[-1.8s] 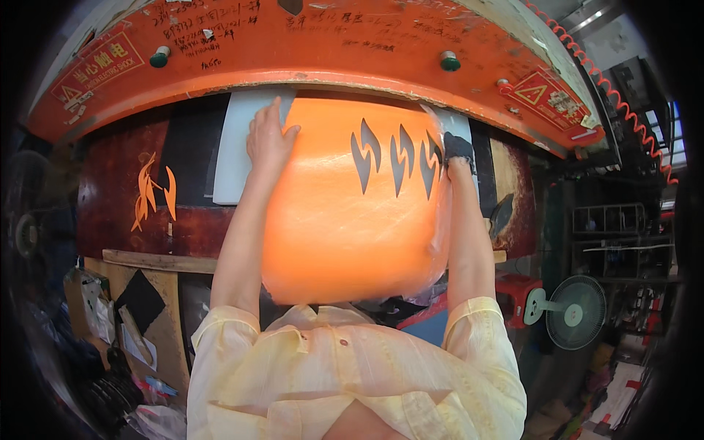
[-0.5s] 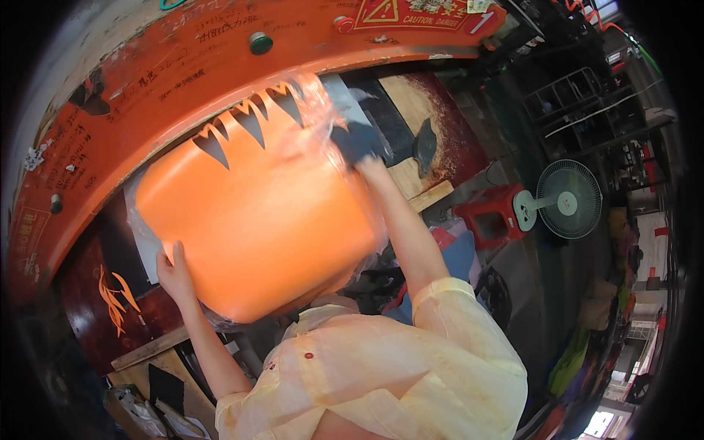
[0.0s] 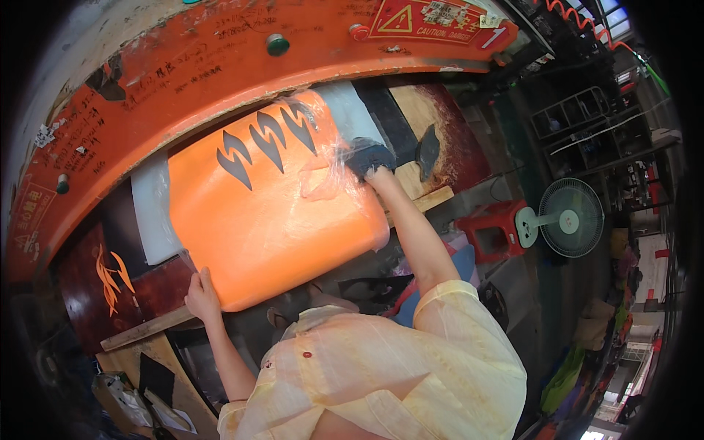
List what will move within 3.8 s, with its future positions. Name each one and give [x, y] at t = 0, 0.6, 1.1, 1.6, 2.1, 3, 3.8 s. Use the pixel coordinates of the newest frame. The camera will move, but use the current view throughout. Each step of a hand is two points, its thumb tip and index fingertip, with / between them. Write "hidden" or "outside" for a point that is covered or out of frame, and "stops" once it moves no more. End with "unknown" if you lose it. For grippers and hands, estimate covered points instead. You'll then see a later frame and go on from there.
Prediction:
large orange sheet: [275, 203] [271, 205] [265, 204] [250, 212] [261, 198] [244, 152] [251, 171]
metal cutting die: [428, 152] [427, 157] [277, 156] [208, 172] [210, 170] hidden hidden
dark red sliding press table: [160, 269] [160, 269] [160, 269] [160, 269] [158, 274] [149, 196] [142, 211]
left hand: [203, 268]/[204, 282] [211, 266]/[211, 280] [219, 265]/[219, 279] [238, 281]/[227, 286] [237, 271]/[226, 281] [204, 191]/[193, 204] [207, 196]/[197, 204]
right hand: [348, 151]/[355, 152] [418, 139]/[432, 130] [269, 110]/[270, 99] [209, 168]/[216, 144] [226, 191]/[244, 175] [281, 112]/[286, 115] [311, 141]/[318, 135]

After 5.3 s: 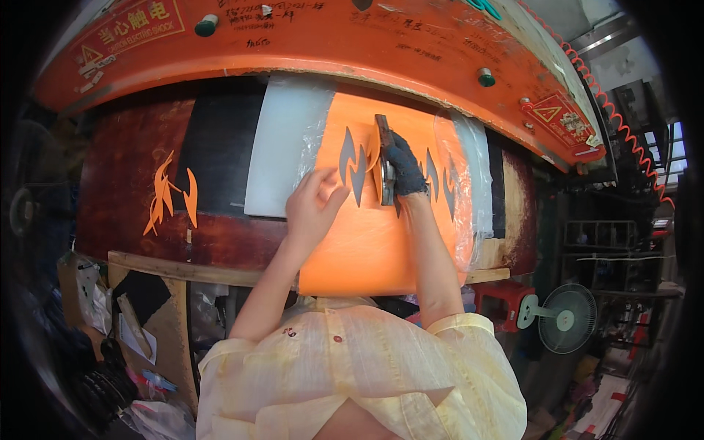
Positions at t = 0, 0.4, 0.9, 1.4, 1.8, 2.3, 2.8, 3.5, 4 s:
curved orange cutout: hidden hidden [336, 128] [348, 124] [253, 95] hidden hidden hidden hidden
left hand: [345, 189]/[331, 174] [354, 152]/[350, 148] [329, 126]/[329, 124] [334, 129]/[333, 126] [248, 113]/[247, 109] [370, 173]/[357, 157] [367, 172]/[357, 159] [380, 190]/[366, 165] [361, 189]/[357, 164]

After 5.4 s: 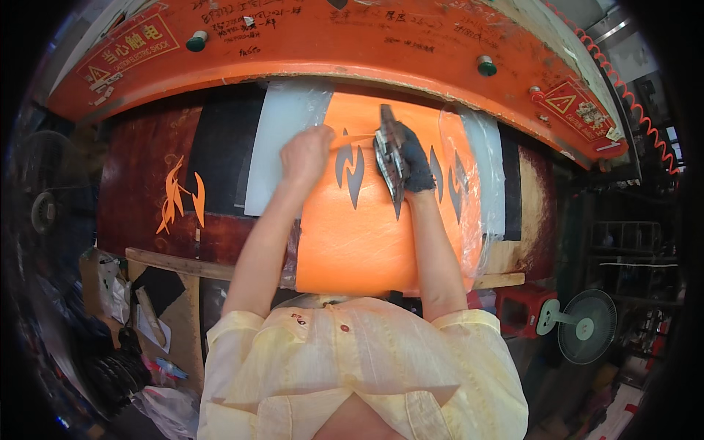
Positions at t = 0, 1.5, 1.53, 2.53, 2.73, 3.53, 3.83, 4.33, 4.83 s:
metal cutting die: [389, 156] [365, 123] [365, 122] hidden hidden [367, 132] [363, 125] [369, 124] [396, 128]
dark red sliding press table: [240, 229] [242, 233] [242, 232] [252, 235] [255, 237] [251, 236] [247, 226] stops
flame-shaped orange cutout: [350, 140] [245, 237] stops
pointed orange cutout: [352, 143] [286, 236] [286, 236] [286, 236] [286, 236] [286, 236] [288, 235] [280, 236] hidden
left hand: [328, 137]/[326, 137] [323, 259]/[313, 246] [323, 258]/[313, 246] [318, 237]/[304, 235] [318, 236]/[303, 237] [319, 252]/[306, 249] [299, 237]/[270, 221] [289, 242]/[284, 236] [383, 174]/[376, 143]
right hand: [394, 144]/[386, 125] [362, 111]/[375, 98] [371, 111]/[381, 100] [439, 222]/[441, 219] [434, 221]/[439, 221] [417, 185]/[416, 184] [371, 124]/[391, 110] [357, 116]/[373, 92] [398, 105]/[392, 91]

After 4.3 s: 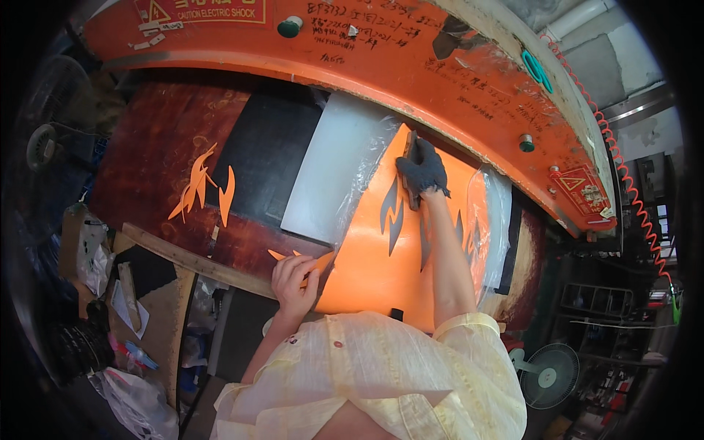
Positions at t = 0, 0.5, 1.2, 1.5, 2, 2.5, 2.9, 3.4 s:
metal cutting die: [410, 170] [435, 181] [445, 216] [437, 216] [441, 230] [441, 226] stops
slim orange cutout: hidden hidden [434, 179] [424, 169] [389, 148] hidden hidden hidden
slim orange cutout: hidden hidden hidden hidden hidden [419, 213] [390, 166] hidden
left hand: [317, 267]/[315, 260] [422, 224]/[423, 195] [427, 181]/[428, 168] [415, 170]/[415, 164] [381, 147]/[378, 150] [414, 224]/[405, 208] [400, 180]/[395, 179] [411, 213]/[401, 199]
right hand: [402, 160]/[419, 139] [444, 163]/[438, 145] [461, 205]/[451, 180] [444, 205]/[442, 183] [451, 223]/[450, 198] [453, 219]/[449, 192] [456, 214]/[454, 189] [457, 213]/[453, 189]

